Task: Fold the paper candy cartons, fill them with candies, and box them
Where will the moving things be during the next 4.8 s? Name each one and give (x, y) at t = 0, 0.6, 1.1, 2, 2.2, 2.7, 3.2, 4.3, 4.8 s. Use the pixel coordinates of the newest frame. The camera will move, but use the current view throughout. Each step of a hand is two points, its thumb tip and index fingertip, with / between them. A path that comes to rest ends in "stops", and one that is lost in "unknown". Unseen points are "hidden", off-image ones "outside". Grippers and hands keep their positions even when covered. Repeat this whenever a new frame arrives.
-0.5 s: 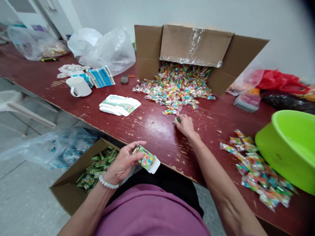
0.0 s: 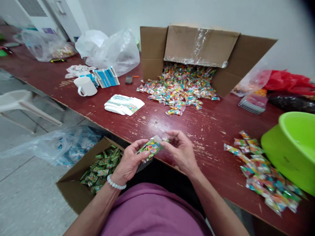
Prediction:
green printed candy carton: (150, 148) (156, 157) (158, 159) (152, 157) (149, 159) (145, 161) (148, 162) (144, 160) (127, 162)
left hand: (151, 152)/(148, 142) (158, 160)/(156, 149) (160, 161)/(158, 141) (153, 156)/(151, 143) (152, 155)/(149, 146) (150, 153)/(146, 145) (149, 150)/(151, 146) (139, 145)/(145, 148) (124, 148)/(129, 149)
right hand: (164, 141)/(168, 133) (165, 143)/(165, 141) (166, 145)/(163, 145) (161, 150)/(161, 146) (157, 151)/(157, 140) (153, 154)/(151, 155) (151, 147)/(152, 149) (138, 175)/(143, 144) (124, 171)/(124, 146)

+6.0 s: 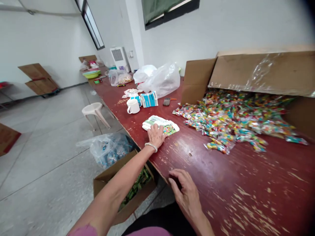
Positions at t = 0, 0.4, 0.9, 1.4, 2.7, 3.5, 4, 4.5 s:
green printed candy carton: (166, 129) (176, 163) (173, 217) (174, 204) (171, 217) (173, 213) (175, 206) (176, 173)
left hand: (167, 134)/(163, 129) (170, 162)/(165, 160) outside/(190, 227) (188, 213)/(186, 207) (172, 181)/(184, 184) (177, 182)/(187, 180) (180, 178)/(188, 177) (181, 167)/(173, 158)
right hand: (172, 178)/(169, 175) (187, 170)/(191, 161) (181, 196)/(181, 172) (184, 197)/(179, 193) (183, 195)/(181, 200) (181, 194)/(182, 197) (184, 194)/(178, 192) (206, 152)/(206, 145)

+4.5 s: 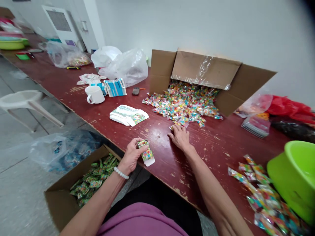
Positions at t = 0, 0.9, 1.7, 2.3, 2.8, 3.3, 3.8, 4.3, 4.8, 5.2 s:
green printed candy carton: (146, 152) (152, 170) (148, 175) (147, 179) (146, 179) (144, 180) (145, 178) (143, 179) (143, 182) (141, 172)
clear-wrapped colorful candy: (173, 127) (158, 156) hidden hidden hidden hidden hidden hidden hidden hidden
left hand: (150, 146)/(144, 142) (151, 177)/(152, 161) (150, 159)/(156, 162) (149, 156)/(157, 162) (149, 160)/(157, 159) (149, 160)/(157, 158) (146, 160)/(155, 159) (148, 159)/(154, 159) (146, 159)/(155, 158) (140, 155)/(149, 154)
right hand: (170, 132)/(170, 127) (163, 152)/(162, 154) (155, 164)/(154, 157) (156, 166)/(154, 169) (151, 168)/(151, 166) (149, 174)/(148, 170) (151, 168)/(152, 170) (151, 170)/(150, 171) (145, 170)/(143, 168) (139, 185)/(145, 156)

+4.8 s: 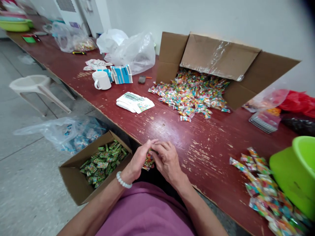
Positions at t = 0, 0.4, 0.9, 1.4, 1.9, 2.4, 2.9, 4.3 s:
green printed candy carton: (149, 161) (147, 153) (146, 153) hidden hidden hidden hidden hidden
green printed candy carton: hidden (137, 103) (137, 103) (137, 103) (137, 103) (145, 107) (153, 147) (148, 152)
left hand: (152, 141)/(160, 142) (146, 137)/(154, 138) (149, 148)/(150, 143) (97, 132)/(98, 130) (145, 109)/(140, 104) (144, 110)/(141, 108) (153, 149)/(159, 151) (149, 143)/(154, 162)
right hand: (151, 151)/(149, 149) (144, 165)/(150, 139) (143, 163)/(146, 141) (156, 149)/(159, 140) (158, 148)/(156, 143) (159, 146)/(156, 143) (159, 137)/(159, 132) (153, 146)/(154, 140)

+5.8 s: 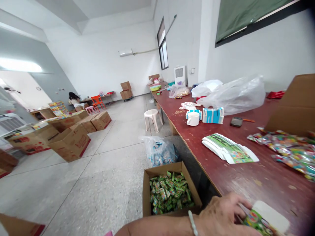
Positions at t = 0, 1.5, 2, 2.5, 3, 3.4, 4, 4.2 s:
green printed candy carton: (261, 222) hidden hidden outside (265, 211) (258, 226) outside outside

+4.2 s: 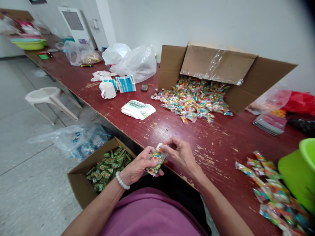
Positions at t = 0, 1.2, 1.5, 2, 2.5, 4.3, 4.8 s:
left hand: (160, 163)/(158, 157) (154, 146)/(159, 152) (152, 145)/(162, 149) (155, 146)/(161, 147) (151, 145)/(157, 150) unknown
right hand: (162, 146)/(163, 148) (157, 148)/(158, 150) (157, 154)/(155, 155) (157, 152)/(157, 154) (152, 168)/(152, 148) (161, 149)/(159, 149) unknown

